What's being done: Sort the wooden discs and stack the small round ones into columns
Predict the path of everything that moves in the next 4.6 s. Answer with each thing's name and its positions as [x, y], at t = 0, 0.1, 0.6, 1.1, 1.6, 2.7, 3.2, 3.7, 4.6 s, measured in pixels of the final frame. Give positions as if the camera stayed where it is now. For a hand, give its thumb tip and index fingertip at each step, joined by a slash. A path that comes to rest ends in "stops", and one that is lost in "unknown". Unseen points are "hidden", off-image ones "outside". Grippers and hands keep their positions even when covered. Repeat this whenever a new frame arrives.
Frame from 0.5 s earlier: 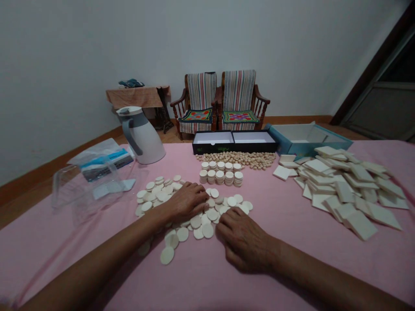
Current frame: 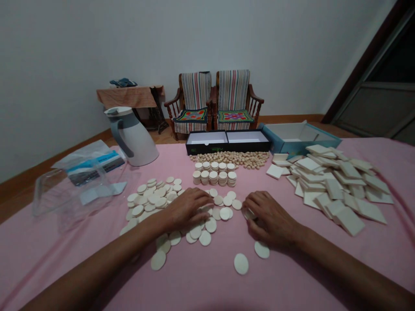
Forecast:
pile of loose round wooden discs: [191, 220] [193, 220] [184, 221] [203, 218] [217, 216] [222, 214] [195, 224] [165, 220] [170, 224]
left hand: [209, 217]/[215, 205] [202, 221]/[209, 202] [188, 249]/[191, 200] [215, 239]/[220, 207] [240, 235]/[244, 205] [233, 220]/[235, 212] [206, 211]/[208, 193] [150, 189]/[152, 183] [168, 193]/[171, 190]
right hand: [251, 221]/[246, 217] [242, 218]/[237, 211] [187, 239]/[182, 196] [216, 223]/[208, 204] [245, 222]/[232, 203] [238, 217]/[232, 207] [239, 207]/[233, 197] [161, 199]/[163, 185] [173, 203]/[171, 191]

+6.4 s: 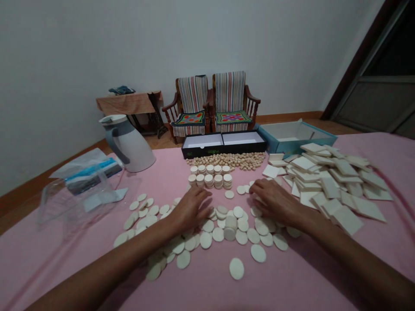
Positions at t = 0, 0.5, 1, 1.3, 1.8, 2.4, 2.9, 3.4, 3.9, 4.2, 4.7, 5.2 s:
pile of loose round wooden discs: [224, 226] [216, 225] [248, 220] [256, 217] [186, 236] [157, 246] [180, 235] [170, 235] [167, 237] [174, 236] [199, 243] [193, 240]
left hand: [213, 209]/[215, 200] [218, 235]/[223, 207] [251, 231]/[255, 206] [250, 225]/[251, 199] [169, 226]/[172, 202] [157, 267]/[162, 217] [179, 251]/[186, 217] [168, 267]/[171, 220] [160, 264]/[168, 232] [159, 256]/[168, 232] [196, 253]/[201, 232] [182, 257]/[188, 239]
right hand: [255, 200]/[252, 200] [228, 238]/[221, 227] [257, 207]/[253, 205] [267, 193]/[264, 191] [208, 242]/[203, 227] [156, 270]/[157, 236] [189, 248]/[183, 235] [175, 267]/[168, 246] [170, 257]/[170, 242] [190, 232]/[188, 224] [204, 222]/[203, 214] [208, 217]/[203, 209]

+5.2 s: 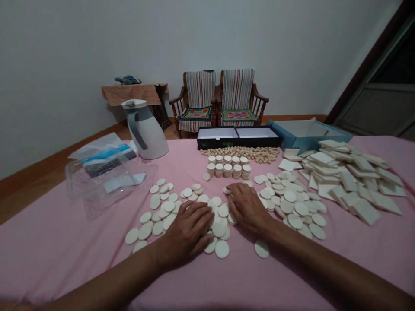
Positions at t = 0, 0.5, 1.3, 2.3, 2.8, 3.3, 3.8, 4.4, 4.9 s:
pile of loose round wooden discs: [219, 219] [215, 221] [210, 220] [185, 219] [186, 220] [187, 218] [186, 224] [209, 222] [211, 224]
clear plastic clamshell container: [100, 180] [100, 180] [100, 180] [100, 180] [118, 180] [114, 189] [93, 193] stops
left hand: [212, 234]/[217, 218] [208, 230]/[212, 216] [206, 226]/[211, 216] [158, 208]/[169, 196] [160, 198]/[169, 191] [151, 181]/[154, 174] [157, 182]/[164, 182] [184, 200]/[185, 189] [196, 260]/[203, 202]
right hand: [232, 200]/[225, 193] [226, 220]/[220, 206] [250, 207]/[249, 200] [151, 190]/[147, 190] [172, 200]/[167, 190] [202, 192]/[200, 189] [161, 209]/[161, 200] [223, 200]/[220, 196] [230, 240]/[218, 201]

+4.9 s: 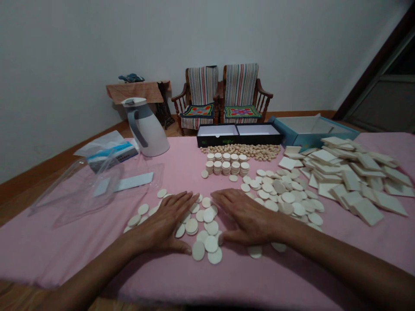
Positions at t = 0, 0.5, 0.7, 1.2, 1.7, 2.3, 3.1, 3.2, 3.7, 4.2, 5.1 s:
pile of loose round wooden discs: [206, 220] [205, 212] [206, 209] [214, 214] [229, 210] [258, 206] [255, 209] [255, 209] [258, 204] [260, 212] [259, 213]
left hand: [191, 254]/[199, 198] [201, 229]/[208, 196] [202, 217]/[208, 200] [202, 211]/[205, 203] [225, 197]/[231, 184] [235, 190]/[237, 182] [212, 228]/[215, 212] [211, 223]/[214, 212] [211, 218]/[216, 210] [209, 219]/[220, 209] [220, 224]/[222, 213]
right hand: [223, 237]/[214, 199] [212, 224]/[205, 195] [212, 211]/[208, 198] [210, 211]/[209, 197] [229, 193]/[220, 183] [273, 177]/[271, 170] [225, 215]/[219, 212] [226, 214]/[219, 211] [226, 219]/[221, 208] [250, 188]/[246, 181] [241, 220]/[227, 206]

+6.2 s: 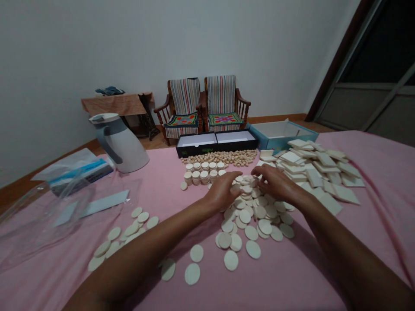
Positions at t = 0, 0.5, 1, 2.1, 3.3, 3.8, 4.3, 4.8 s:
pile of loose round wooden discs: [252, 209] [251, 207] [245, 212] [242, 212] [247, 211] [242, 214] [235, 216] [240, 216]
left hand: [241, 191]/[243, 176] [180, 206]/[183, 200] [141, 227]/[146, 211] [124, 238]/[139, 212] [94, 240]/[102, 220] [104, 238]/[110, 220] [129, 259]/[135, 230] [172, 250]/[174, 240]
right hand: [259, 181]/[252, 176] [205, 245]/[201, 231] [191, 224]/[190, 222] [172, 230]/[167, 228] [101, 266]/[101, 243] [188, 223]/[188, 210] [177, 193]/[179, 196] [176, 213]/[175, 204]

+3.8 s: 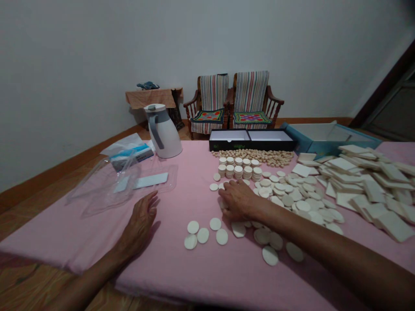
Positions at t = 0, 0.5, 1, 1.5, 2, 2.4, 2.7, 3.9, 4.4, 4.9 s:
pile of loose round wooden discs: [282, 212] [270, 213] [278, 213] [274, 216] [275, 213] [274, 212] [280, 210] [280, 214] [278, 211] [275, 215]
left hand: [155, 206]/[158, 193] [175, 227]/[179, 205] [209, 229]/[211, 221] [227, 211]/[231, 193] [213, 221]/[215, 201] [207, 224]/[210, 223] [251, 193]/[253, 184] [249, 193]/[252, 192] [241, 190]/[244, 191] [248, 198]/[249, 184]
right hand: [223, 209]/[222, 198] [212, 181]/[212, 184] [212, 198]/[210, 191] [244, 195]/[235, 195] [274, 177]/[268, 170] [272, 181]/[267, 179] [291, 187]/[281, 186] [278, 178]/[270, 177] [281, 179]/[279, 178] [257, 189]/[249, 178]

